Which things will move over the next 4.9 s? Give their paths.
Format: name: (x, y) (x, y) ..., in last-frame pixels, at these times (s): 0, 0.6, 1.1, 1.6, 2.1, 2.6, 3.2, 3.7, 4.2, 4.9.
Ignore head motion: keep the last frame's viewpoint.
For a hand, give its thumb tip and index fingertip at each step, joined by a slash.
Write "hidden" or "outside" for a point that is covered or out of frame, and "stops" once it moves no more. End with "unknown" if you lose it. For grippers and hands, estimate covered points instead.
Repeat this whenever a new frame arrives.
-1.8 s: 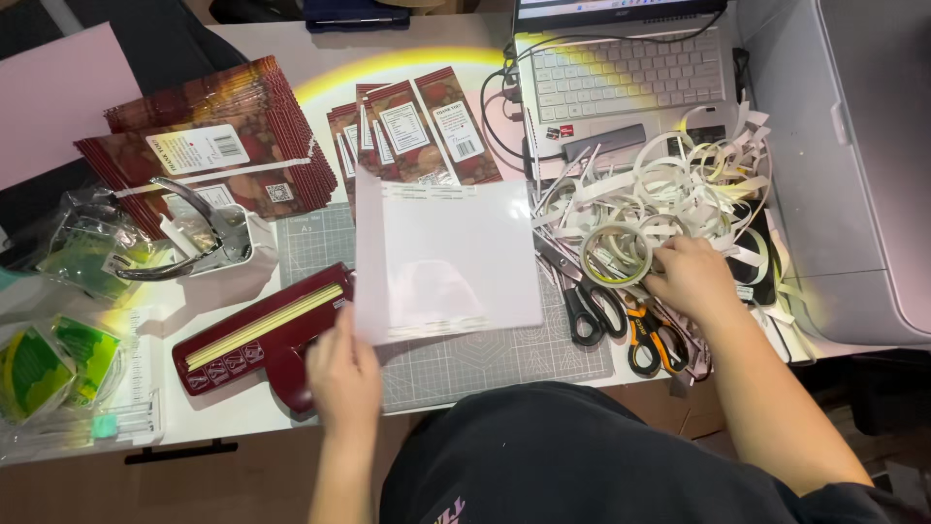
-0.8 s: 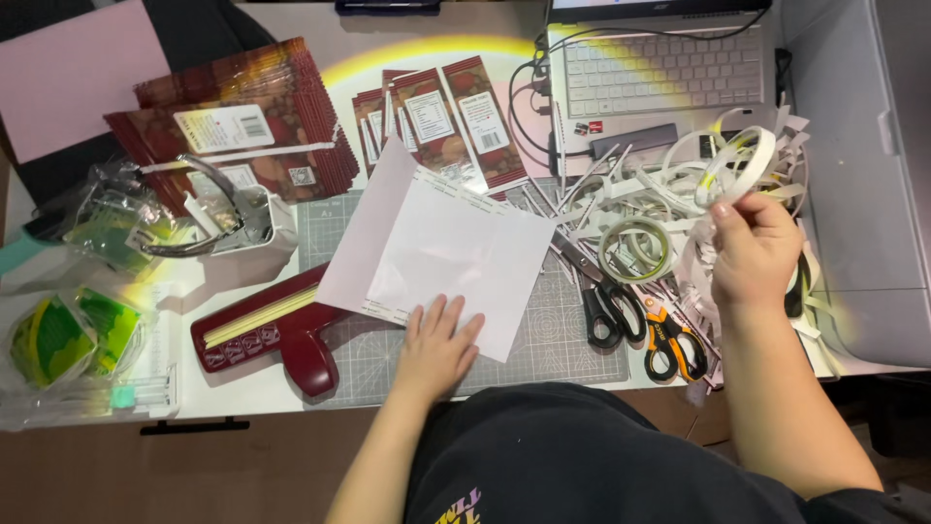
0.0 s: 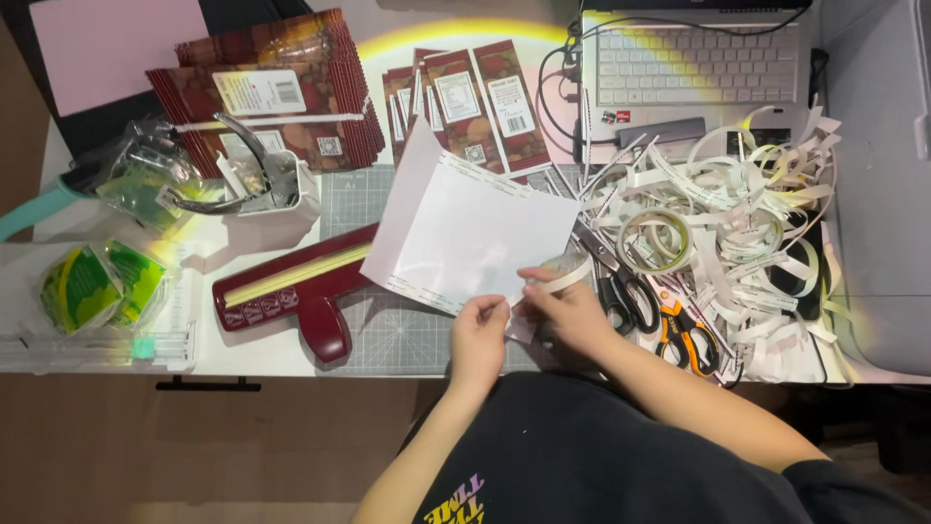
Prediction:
maroon printed wrapper sheet with white back: (468, 236) (479, 244) (439, 235) (442, 232) (444, 232) (444, 230) (442, 228) (444, 233) (466, 239) (457, 238)
white double-sided tape roll: (559, 279) (569, 265) (533, 275) (523, 283) (522, 286) (520, 287) (545, 254) stops
left hand: (505, 307)/(503, 300) (436, 304)/(428, 285) (416, 296)/(401, 271) (477, 336)/(472, 311) (481, 342)/(471, 310) (488, 344)/(470, 312) (489, 345)/(471, 310) (471, 334)/(430, 308) (407, 273)/(417, 270) (520, 341)/(526, 316)
right hand: (521, 293)/(516, 277) (536, 303)/(543, 284) (512, 317)/(515, 303) (500, 321)/(504, 312) (498, 323)/(500, 311) (504, 319)/(502, 309) (518, 284)/(521, 275) stops

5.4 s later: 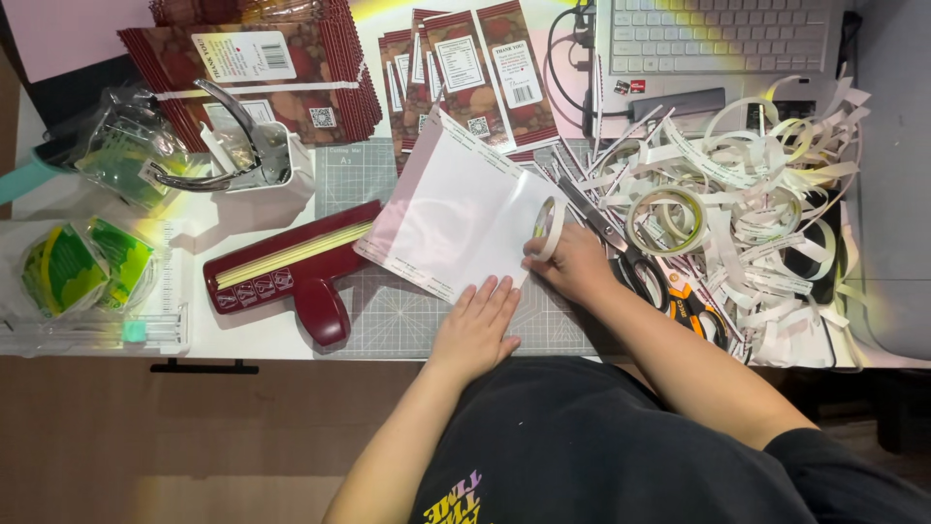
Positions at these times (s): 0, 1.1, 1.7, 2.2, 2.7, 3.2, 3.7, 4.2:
maroon printed wrapper sheet with white back: (458, 211) (437, 228) (433, 223) (431, 223) (428, 225) (434, 223) (430, 232) (426, 234)
white double-sided tape roll: (547, 229) (568, 230) (566, 209) (554, 214) (550, 214) (565, 207) (571, 213) (543, 262)
orange and black scissors: (685, 300) (685, 300) (685, 300) (685, 300) (685, 300) (688, 302) (691, 304) (645, 332)
left hand: (521, 341)/(518, 291) (518, 335)/(496, 287) (520, 338)/(496, 292) (523, 334)/(498, 288) (522, 335)/(501, 290) (466, 354)/(455, 348) (590, 261)/(594, 222) (525, 242)/(528, 242)
right hand: (527, 261)/(527, 251) (547, 252)/(543, 244) (552, 242)/(552, 234) (549, 240)/(552, 235) (553, 248)/(553, 241) (660, 303)/(661, 271) (698, 334)/(708, 299) (652, 361)/(645, 331)

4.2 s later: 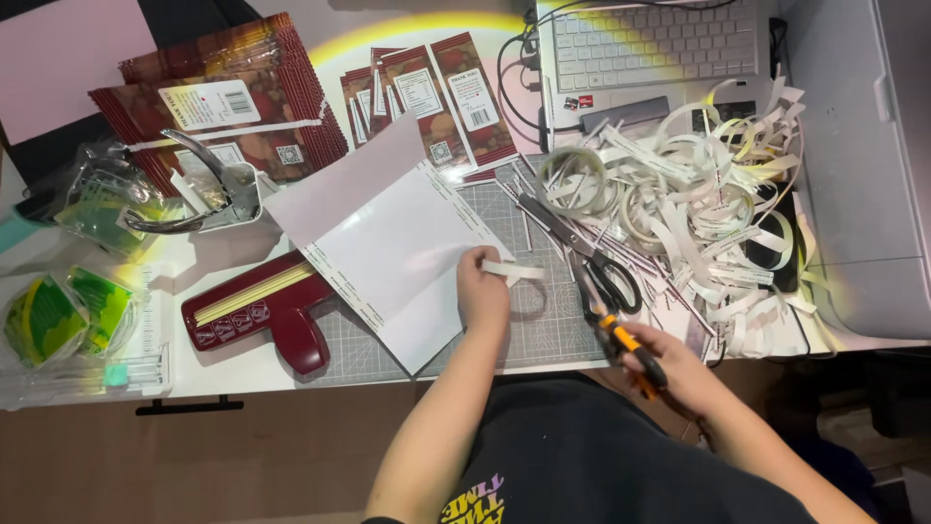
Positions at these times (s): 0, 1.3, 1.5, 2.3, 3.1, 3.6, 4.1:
maroon printed wrapper sheet with white back: (396, 255) (410, 284) (404, 280) (419, 285) (413, 284) (412, 291) (406, 255)
white double-sided tape roll: (512, 272) (495, 288) (498, 293) (547, 330) (528, 340) (636, 218) (635, 220)
orange and black scissors: (614, 332) (588, 344) (589, 339) (651, 292) stops
left hand: (490, 254)/(494, 254) (487, 293)/(487, 286) (491, 300)/(489, 286) (522, 317)/(525, 292) (506, 324)/(505, 283) (420, 369)/(349, 351) (316, 302)/(329, 225)
right hand: (623, 359)/(616, 331) (609, 348)/(586, 345) (610, 342)/(586, 339) (649, 311)/(657, 280) (539, 359)/(531, 339) (618, 249)/(634, 233) (496, 319)/(490, 310)

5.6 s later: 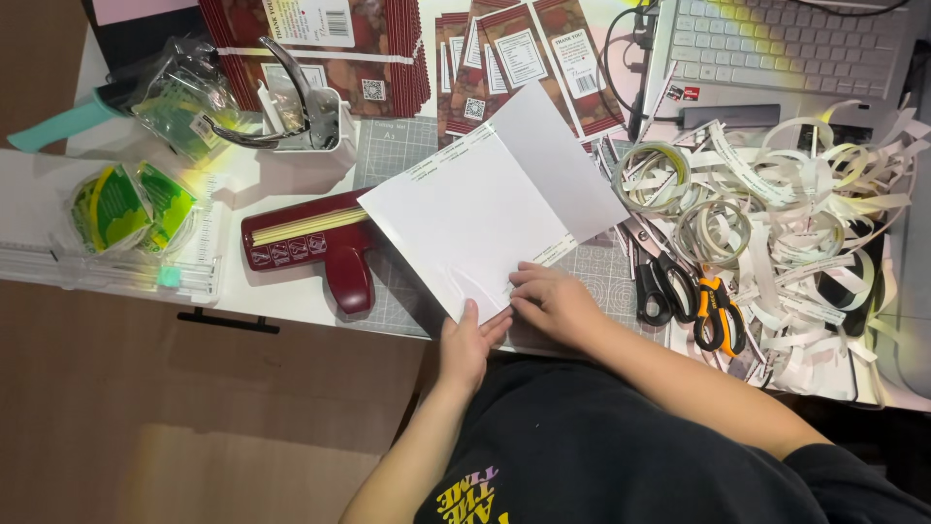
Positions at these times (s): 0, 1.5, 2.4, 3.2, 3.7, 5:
maroon printed wrapper sheet with white back: (487, 211) (496, 200) (500, 194) (495, 200) (511, 224) (499, 245)
left hand: (467, 296)/(477, 300) (505, 270)/(507, 289) (502, 279)/(508, 284) (436, 288)/(377, 249) (449, 308)/(415, 264) (467, 269)/(473, 252)
right hand: (514, 301)/(515, 297) (518, 290)/(512, 291) (544, 260)/(542, 258) (655, 231)/(675, 205) (616, 273)/(630, 234) (552, 260)/(549, 229)

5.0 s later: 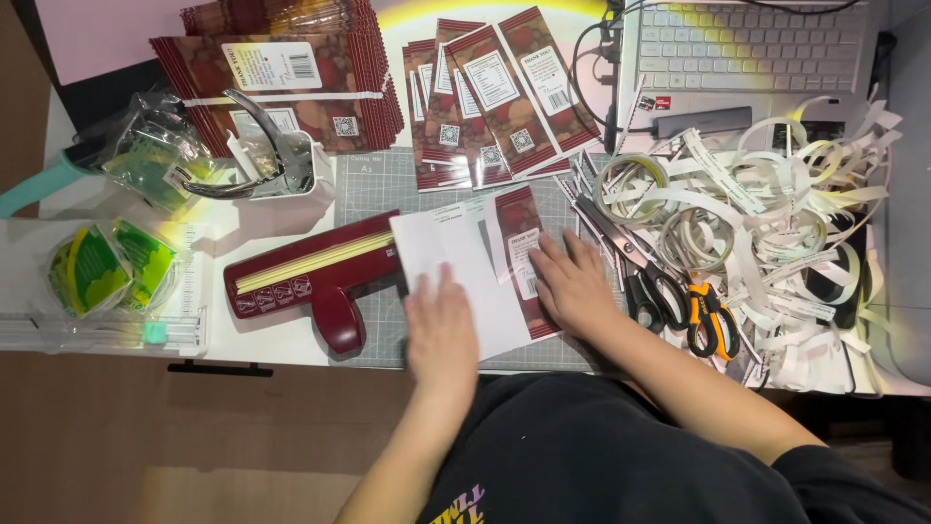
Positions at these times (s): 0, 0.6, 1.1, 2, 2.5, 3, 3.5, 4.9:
left hand: (452, 303)/(458, 285) (481, 303)/(483, 267) (478, 320)/(505, 267) (482, 316)/(500, 266) (474, 302)/(475, 270) (454, 369)/(432, 346) (455, 350)/(432, 327) (438, 348)/(435, 323)
right hand: (538, 282)/(532, 251) (536, 244)/(533, 204) (531, 230)/(526, 183) (534, 384)/(517, 335) (477, 257)/(478, 205) (482, 292)/(477, 272) (461, 344)/(457, 340) (438, 351)/(448, 342)

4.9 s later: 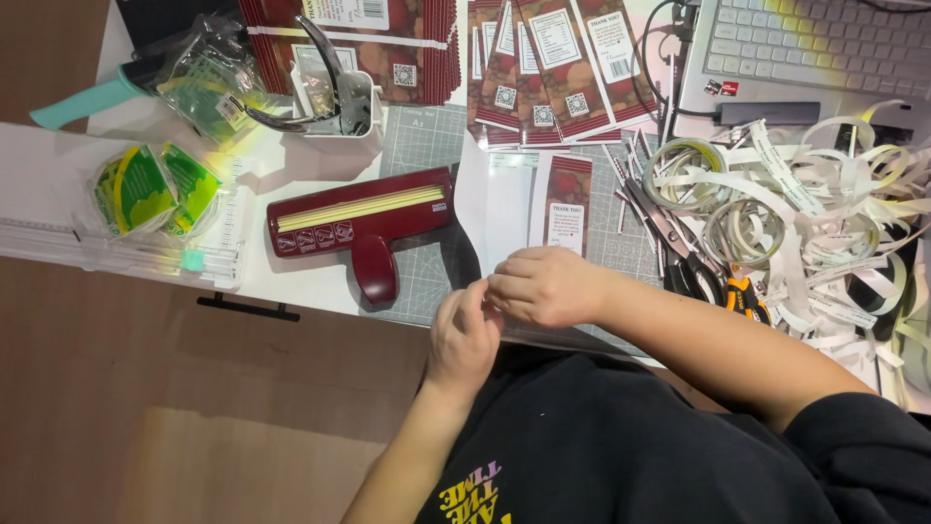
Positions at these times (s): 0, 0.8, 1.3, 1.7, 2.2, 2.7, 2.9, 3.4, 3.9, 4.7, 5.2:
maroon printed wrapper sheet with white back: (524, 226) (539, 260) (541, 265) (523, 266) (529, 269) (520, 254) (519, 249) (538, 249) (551, 248) stops
left hand: (481, 305)/(484, 278) (466, 270)/(464, 264) (473, 264)/(473, 256) (477, 266)/(482, 266) (443, 280)/(439, 270) (432, 293)/(427, 301) (451, 309)/(443, 314) (481, 311)/(488, 311) (548, 248)/(535, 198) (547, 253)/(550, 206) (562, 290)/(555, 243)
right hand: (487, 304)/(496, 298) (478, 245)/(479, 244) (474, 251)/(487, 257) (479, 245)/(503, 259) (652, 134)/(639, 128) (801, 175)/(803, 152) (593, 256)/(597, 223) (549, 256)/(548, 207) (564, 236)/(571, 187) (566, 237)/(572, 186) (556, 234)/(574, 186)

